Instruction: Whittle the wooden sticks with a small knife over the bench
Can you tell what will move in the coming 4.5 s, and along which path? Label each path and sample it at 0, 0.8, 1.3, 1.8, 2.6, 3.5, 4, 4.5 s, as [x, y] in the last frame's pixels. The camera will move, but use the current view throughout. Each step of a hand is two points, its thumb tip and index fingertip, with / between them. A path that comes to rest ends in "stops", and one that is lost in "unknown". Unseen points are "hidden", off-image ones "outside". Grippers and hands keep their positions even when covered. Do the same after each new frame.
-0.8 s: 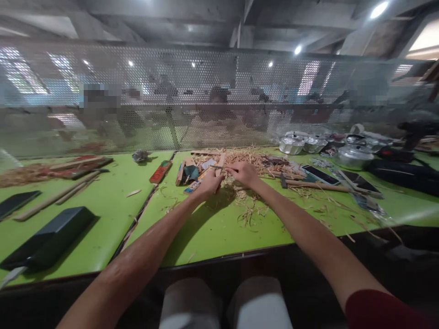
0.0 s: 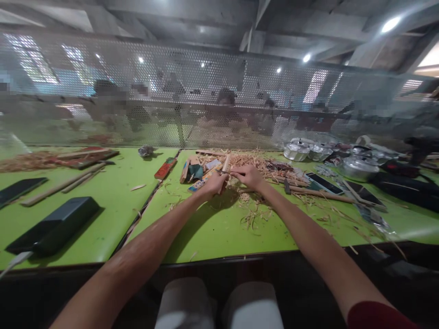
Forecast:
pale whittled wooden stick: [225, 168] [224, 168] [227, 169] [225, 168] [226, 167] [226, 166] [238, 166] [229, 168]
small dark carving knife: [229, 174] [236, 168] [231, 175] [228, 169] [232, 171] [231, 172] [262, 163] [238, 163]
left hand: [229, 176]/[225, 180] [232, 178]/[228, 182] [231, 177]/[227, 182] [231, 178]/[226, 180] [228, 177]/[225, 179] [234, 175]/[227, 178] [240, 179]/[235, 182] [229, 178]/[229, 181]
right hand: [231, 174]/[227, 172] [237, 167]/[233, 165] [232, 175]/[227, 175] [233, 171]/[229, 168] [232, 172]/[229, 170] [233, 173]/[228, 172] [259, 160]/[257, 162] [239, 165]/[236, 162]

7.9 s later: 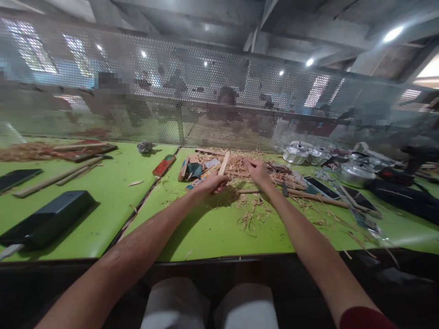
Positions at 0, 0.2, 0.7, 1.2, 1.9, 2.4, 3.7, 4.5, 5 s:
pale whittled wooden stick: [224, 165] [223, 166] [230, 167] [223, 164] [243, 175] [233, 169] [228, 168] [209, 164] [209, 165]
small dark carving knife: [247, 162] [230, 173] [259, 162] [244, 160] [257, 159] [245, 160] [259, 158] [256, 164] [255, 164]
left hand: [233, 180]/[222, 181] [231, 180]/[222, 179] [232, 174]/[230, 179] [226, 164]/[227, 161] [232, 185]/[243, 173] [237, 175]/[229, 179] [228, 177]/[227, 176] [214, 175]/[214, 170] [208, 174]/[208, 172]
right hand: [244, 161]/[241, 160] [233, 173]/[228, 172] [256, 160]/[254, 162] [243, 159]/[243, 166] [257, 152]/[247, 160] [243, 158]/[241, 158] [256, 158]/[253, 162] [251, 163]/[248, 167] [252, 163]/[249, 168]

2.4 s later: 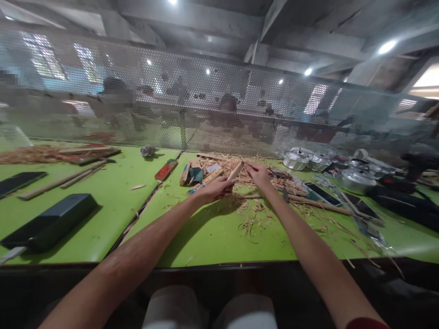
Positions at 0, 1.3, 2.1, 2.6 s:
pale whittled wooden stick: [234, 174] [230, 173] [211, 169] [210, 169]
small dark carving knife: [246, 165] [259, 163] [257, 169] [256, 169]
left hand: [239, 180]/[230, 184] [229, 181]/[228, 180] [215, 179]/[215, 174] [210, 178]/[209, 177]
right hand: [244, 163]/[242, 163] [257, 163]/[253, 167] [252, 168]/[249, 172] [253, 168]/[250, 173]

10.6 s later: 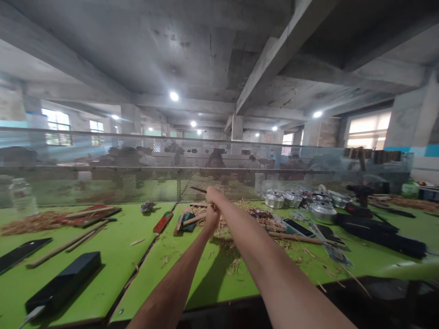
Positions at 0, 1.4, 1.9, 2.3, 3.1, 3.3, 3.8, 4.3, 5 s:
wooden stick with yellow and blue label: hidden [207, 216] [205, 213] [208, 210] [206, 212] [208, 213] [210, 212] [210, 212] [217, 214]
small dark carving knife: [201, 190] [215, 181] [220, 212] [217, 214] [211, 218] [211, 218] [214, 213] [233, 208] [223, 219]
left hand: [225, 204]/[221, 206] [214, 203]/[209, 211] [214, 226]/[211, 221] [213, 224]/[209, 224] [210, 227]/[208, 222] [210, 229]/[209, 224] [210, 228]/[210, 223] [214, 229]/[212, 224] [216, 232]/[215, 227]
right hand: [209, 202]/[209, 199] [209, 185]/[203, 185] [213, 219]/[210, 221] unknown

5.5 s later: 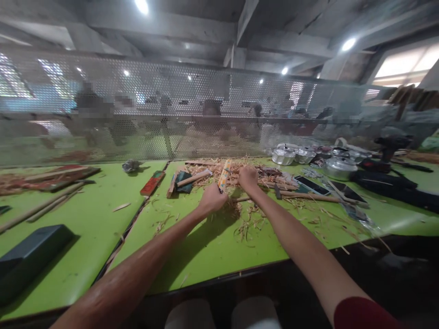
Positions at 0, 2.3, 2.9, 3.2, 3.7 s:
small dark carving knife: hidden hidden hidden [247, 166] [227, 175]

